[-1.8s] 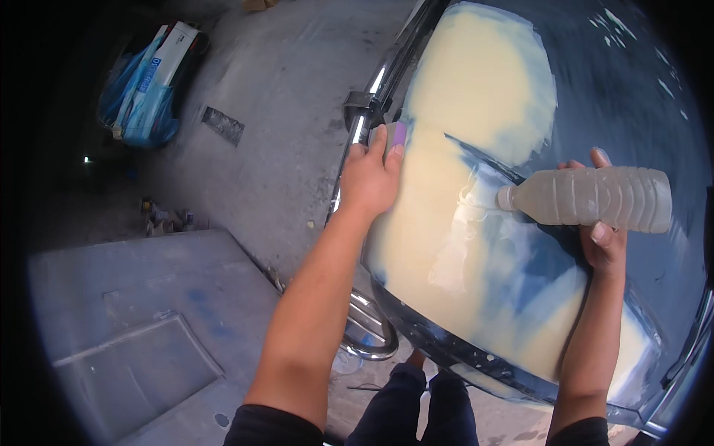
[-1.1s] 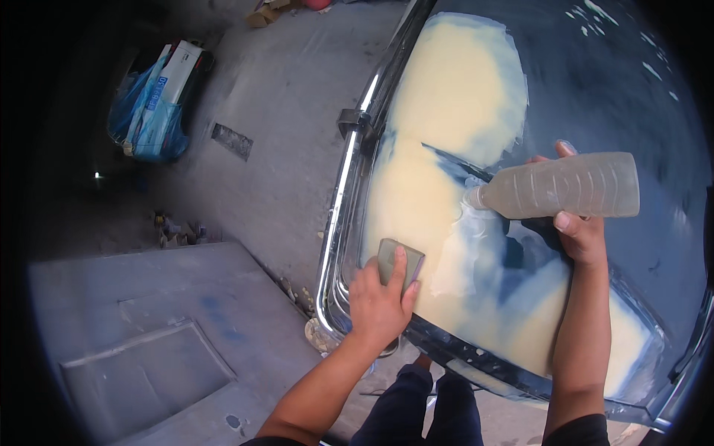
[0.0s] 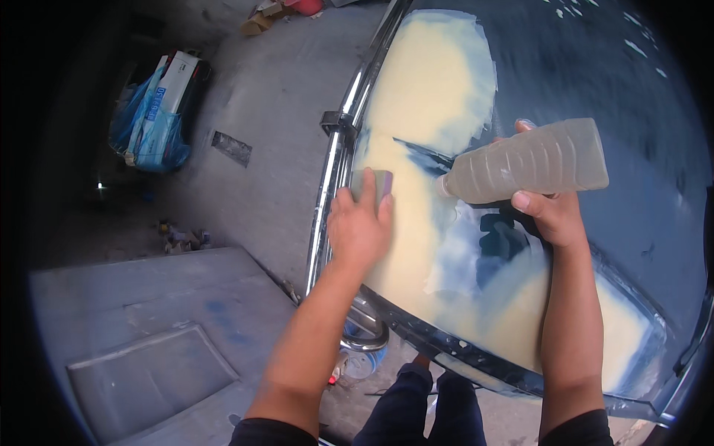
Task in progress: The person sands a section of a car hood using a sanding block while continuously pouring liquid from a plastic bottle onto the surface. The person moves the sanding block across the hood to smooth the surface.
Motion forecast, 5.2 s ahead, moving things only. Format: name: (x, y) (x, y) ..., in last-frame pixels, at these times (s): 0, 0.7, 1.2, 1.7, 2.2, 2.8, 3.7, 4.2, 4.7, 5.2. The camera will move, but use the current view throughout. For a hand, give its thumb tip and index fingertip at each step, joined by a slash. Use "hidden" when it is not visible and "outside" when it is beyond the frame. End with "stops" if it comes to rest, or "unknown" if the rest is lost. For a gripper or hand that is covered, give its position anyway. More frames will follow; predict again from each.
grey and purple sanding block: (371, 192) (387, 216) (396, 233) (407, 245) (404, 242) (429, 274) (389, 238) (362, 229) (356, 203) (354, 192)
left hand: (387, 205)/(366, 177) (402, 227)/(381, 196) (414, 242)/(393, 209) (421, 255)/(400, 220) (418, 251)/(399, 218) (442, 289)/(429, 251) (407, 256)/(385, 225) (372, 241)/(353, 212) (361, 213)/(349, 187) (359, 198)/(348, 176)
right hand: (515, 195)/(520, 127) (515, 196)/(521, 131) (517, 194)/(521, 130) (517, 195)/(521, 130) (517, 192)/(519, 138) (518, 193)/(523, 131) (520, 191)/(523, 128) (524, 194)/(529, 128) (538, 191)/(534, 127) (540, 196)/(535, 127)

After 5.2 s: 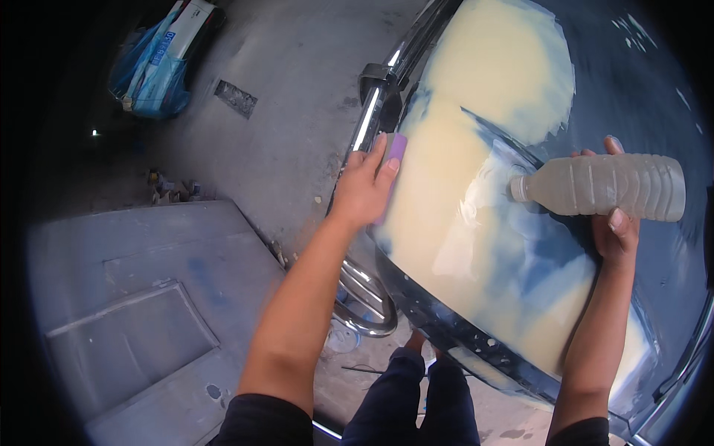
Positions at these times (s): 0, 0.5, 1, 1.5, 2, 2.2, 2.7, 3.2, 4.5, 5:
grey and purple sanding block: (388, 158) (386, 164) (379, 191) (398, 167) (397, 128) (393, 209) (405, 217) (401, 184) (398, 98) (393, 117)
left hand: (395, 166)/(381, 140) (392, 175)/(379, 147) (386, 206)/(372, 174) (405, 183)/(391, 148) (405, 134)/(390, 111) (402, 231)/(391, 190) (414, 236)/(405, 195) (406, 198)/(395, 163) (403, 97)/(389, 80) (398, 121)/(386, 99)

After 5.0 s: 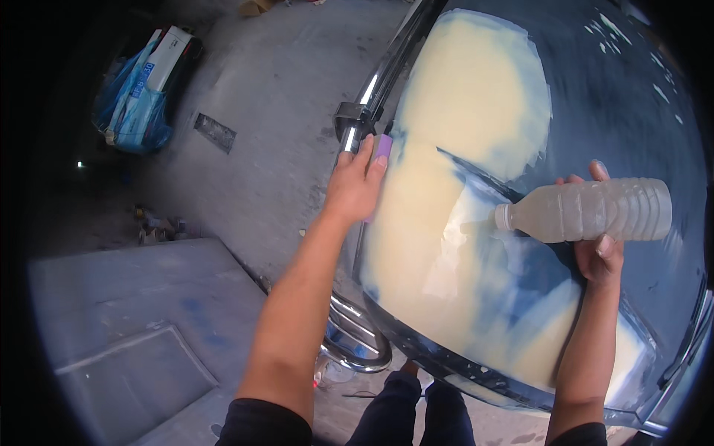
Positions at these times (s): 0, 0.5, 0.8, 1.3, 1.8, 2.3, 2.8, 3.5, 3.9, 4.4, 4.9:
grey and purple sanding block: (376, 157) (377, 183) (406, 282) (419, 292) (429, 305) (445, 310) (453, 310) (424, 198) (446, 247) (451, 231) (442, 205)
clear plastic water bottle: (587, 211) (584, 208) (586, 213) (585, 204) (585, 256) (598, 323) (596, 319) (596, 319) (600, 321) (600, 316) (597, 315)
left hand: (381, 162)/(368, 139) (389, 190)/(370, 162) (418, 291)/(407, 253) (436, 311)/(423, 274) (445, 324)/(432, 288) (459, 327)/(450, 291) (466, 321)/(456, 284) (444, 212)/(419, 176) (463, 264)/(445, 224) (469, 247)/(450, 207) (462, 219)/(439, 181)
right hand: (603, 242)/(591, 163) (593, 241)/(582, 162) (591, 246)/(585, 169) (587, 236)/(583, 168) (570, 289)/(593, 212) (597, 349)/(616, 289) (593, 348)/(612, 286) (589, 349)/(609, 286) (593, 348)/(614, 287) (596, 343)/(612, 286) (594, 341)/(610, 285)

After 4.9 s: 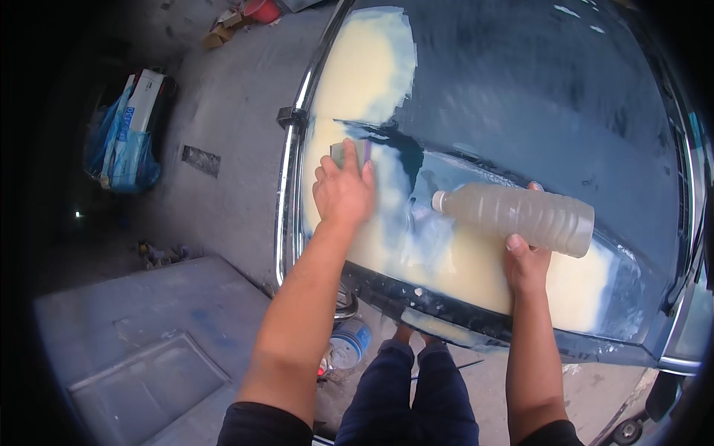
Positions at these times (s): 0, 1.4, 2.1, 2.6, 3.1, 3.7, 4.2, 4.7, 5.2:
grey and purple sanding block: (350, 159) (335, 185) (320, 185) (327, 201) (338, 197) (377, 232) (379, 230) (390, 240) (394, 245)
left hand: (367, 166)/(346, 143) (354, 192)/(331, 171) (330, 189)/(310, 173) (339, 208)/(319, 188) (354, 207)/(333, 183) (393, 243)/(374, 210) (396, 243)/(377, 209) (405, 253)/(388, 218) (413, 262)/(394, 227)

